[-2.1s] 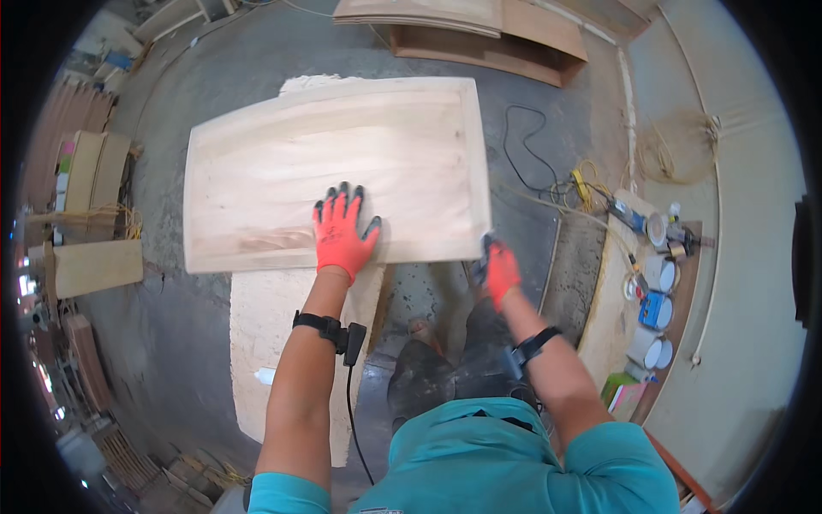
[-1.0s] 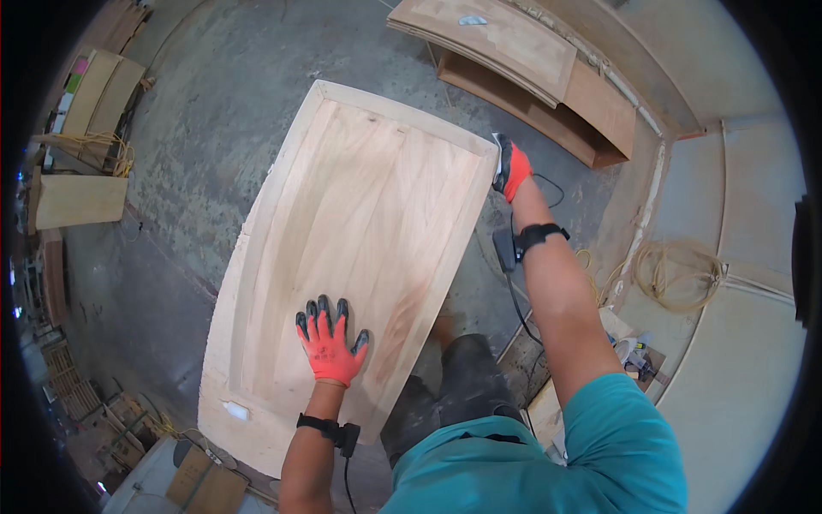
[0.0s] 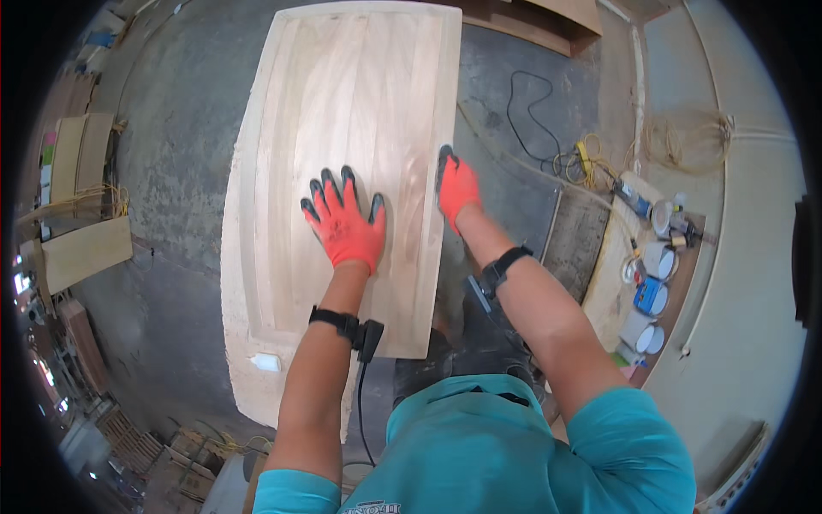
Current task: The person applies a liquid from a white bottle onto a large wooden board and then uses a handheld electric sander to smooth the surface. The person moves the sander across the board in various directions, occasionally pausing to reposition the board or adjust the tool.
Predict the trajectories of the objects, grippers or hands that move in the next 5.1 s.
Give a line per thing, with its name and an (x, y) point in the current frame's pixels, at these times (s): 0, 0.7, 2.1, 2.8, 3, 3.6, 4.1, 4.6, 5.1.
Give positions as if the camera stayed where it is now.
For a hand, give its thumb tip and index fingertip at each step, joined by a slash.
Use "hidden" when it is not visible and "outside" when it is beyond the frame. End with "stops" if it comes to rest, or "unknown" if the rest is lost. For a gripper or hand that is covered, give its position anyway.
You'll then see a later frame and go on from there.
smooth pale wooden panel: (356, 161) (355, 174) (336, 181) (347, 159) (365, 128) (440, 76) (561, 28) (583, 5) (560, 1)
folded grey sandpaper strip: (442, 167) (404, 349) hidden hidden hidden hidden hidden hidden hidden
left hand: (376, 203)/(343, 175) (366, 190)/(334, 163) (373, 204)/(340, 177) (269, 287)/(248, 289) (290, 265)/(283, 265) (357, 173)/(363, 185) (476, 25)/(470, 42) outside/(522, 10) (526, 0)/(514, 6)
right hand: (446, 156)/(441, 168) (406, 350)/(408, 337) (552, 259)/(552, 242) (434, 199)/(442, 205) (460, 118)/(464, 135) (549, 102)/(543, 112) (631, 118)/(619, 122) (640, 70)/(636, 76) (611, 54)/(611, 59)

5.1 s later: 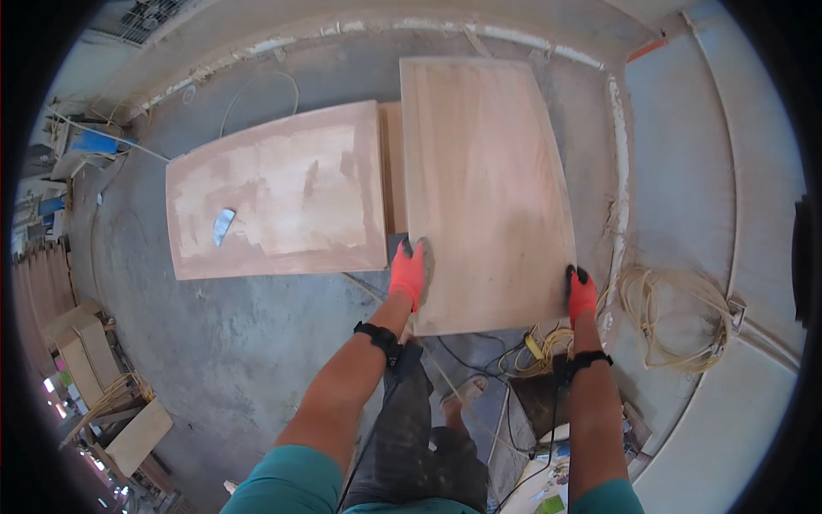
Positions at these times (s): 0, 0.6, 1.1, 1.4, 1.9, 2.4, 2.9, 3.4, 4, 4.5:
smooth pale wooden panel: (485, 193) (481, 162) stops
wooden panel with filler patches: (279, 195) (279, 195) (271, 207) (271, 213) (197, 225) (274, 439) outside (401, 443) (421, 327) (600, 97)
small white glue bottle: outside outside outside outside outside outside outside outside (427, 465) (612, 259)
half-moon light blue sandpaper piece: (224, 225) (224, 225) (224, 225) (213, 233) (148, 196) hidden hidden hidden hidden hidden
left hand: (420, 243)/(408, 241) (312, 280)/(322, 276) (289, 273)/(308, 268) (276, 280)/(296, 272) (175, 234)/(199, 230) (367, 500)/(370, 477) outside (468, 434)/(471, 420) (432, 451)/(424, 470) (601, 241)/(600, 262)
right hand: (571, 268)/(572, 266) (436, 255)/(433, 246) (390, 246)/(397, 244) (381, 267)/(386, 268) (346, 233)/(341, 250) (507, 398)/(501, 372) (442, 455)/(430, 428) (398, 300)/(390, 285) (484, 202)/(477, 174) (611, 111)/(602, 103)

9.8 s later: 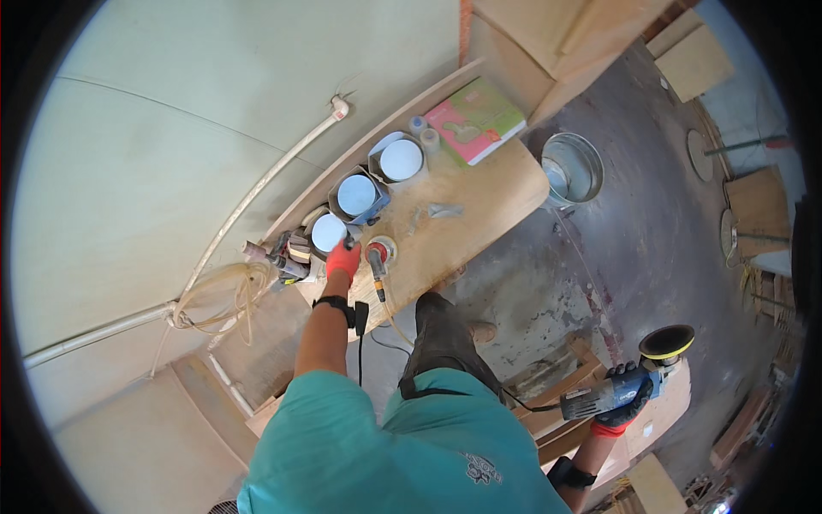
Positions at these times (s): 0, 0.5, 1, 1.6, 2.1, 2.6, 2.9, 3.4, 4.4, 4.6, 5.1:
blue electric disc sander: (623, 388) (609, 355) (619, 341) (625, 362) (634, 352) (635, 369) (645, 439) (645, 492) (682, 485) (679, 487) (661, 493)
fresh blue sanding disc: (356, 194) (363, 203) (359, 201) (362, 204) (356, 199) (507, 227) (598, 361) (592, 417) (674, 444) (673, 447) (652, 467)
left hand: (362, 243)/(352, 239) (365, 195)/(357, 174) (362, 209)/(352, 184) (368, 209)/(358, 187) (344, 187)/(342, 178) (531, 216)/(531, 211) (641, 376)/(642, 369) (635, 442)/(623, 440) (723, 459)/(696, 480) (721, 464)/(692, 486) (697, 483)/(677, 496)
right hand: (650, 382)/(641, 362) (646, 343)/(632, 315) (660, 334)/(644, 305) (667, 353)/(651, 329) (677, 345)/(659, 321) (648, 368)/(643, 345) (655, 446)/(657, 421) (647, 497)/(655, 480) (688, 472)/(677, 491) (687, 475)/(674, 493) (667, 492)/(664, 488)

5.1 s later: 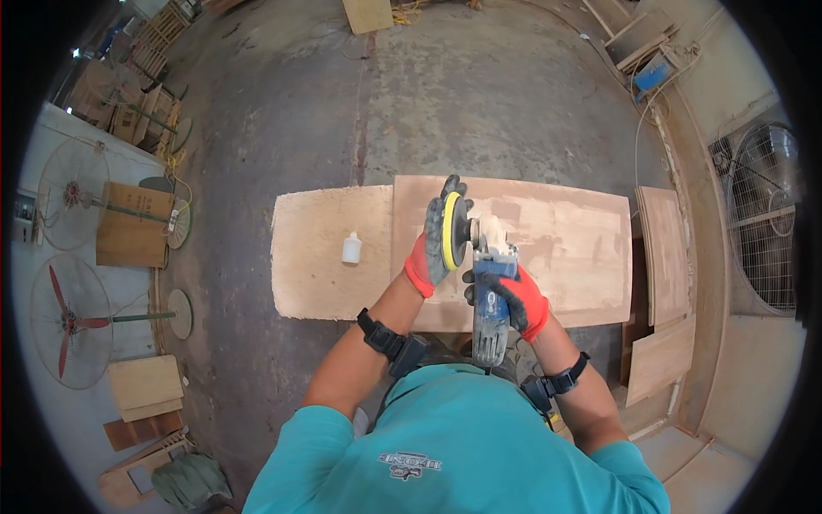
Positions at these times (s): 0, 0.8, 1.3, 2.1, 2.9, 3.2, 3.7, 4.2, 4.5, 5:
blue electric disc sander: (492, 280) (539, 239) (519, 253) (439, 204) (484, 208) (531, 210) (609, 221) (624, 224) (620, 224) (636, 227)
fresh blue sanding disc: (446, 231) (550, 179) (502, 202) (418, 186) (468, 190) (517, 191) (597, 203) (616, 207) (612, 205) (628, 211)
small white glue bottle: (352, 249) (352, 249) (358, 247) (320, 250) stops
left hand: (431, 201)/(456, 181) (485, 317)/(488, 280) (364, 259)/(348, 240) (416, 310)/(400, 278) (411, 319)/(396, 277) (405, 320)/(388, 277) (398, 328)/(379, 281) (390, 328)/(372, 281) (385, 329)/(366, 283) (383, 329)/(367, 283)
right hand: (488, 281)/(477, 259) (562, 212)/(549, 206) (520, 233)/(517, 227) (424, 210)/(447, 187) (471, 214)/(496, 201) (518, 214)/(541, 204) (598, 221)/(614, 218) (614, 223)/(632, 223) (610, 222)/(626, 221) (624, 224)/(638, 228)

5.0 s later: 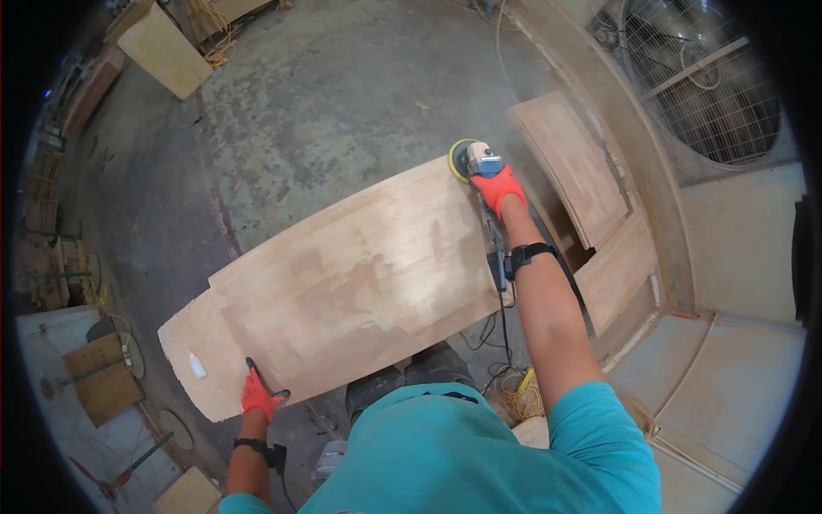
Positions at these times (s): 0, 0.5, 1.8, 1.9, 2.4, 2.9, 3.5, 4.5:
blue electric disc sander: (488, 176) (495, 176) (333, 233) (312, 241) (232, 282) (297, 260) (482, 188) (244, 289)
fresh blue sanding disc: (469, 162) (470, 162) (314, 219) (293, 228) (219, 275) (279, 247) (462, 174) (226, 291)
left hand: (281, 400)/(248, 368) (283, 399)/(250, 367) (293, 396)/(260, 365) (294, 394)/(263, 364) (298, 394)/(269, 362) (294, 394)/(262, 364) (287, 398)/(254, 367) (285, 387)/(264, 367)
right hand: (466, 183)/(495, 173) (471, 179)/(499, 170) (319, 247)/(347, 220) (299, 256)/(325, 227) (226, 299)/(243, 269) (287, 274)/(310, 246) (462, 196)/(495, 184) (241, 308)/(250, 273)

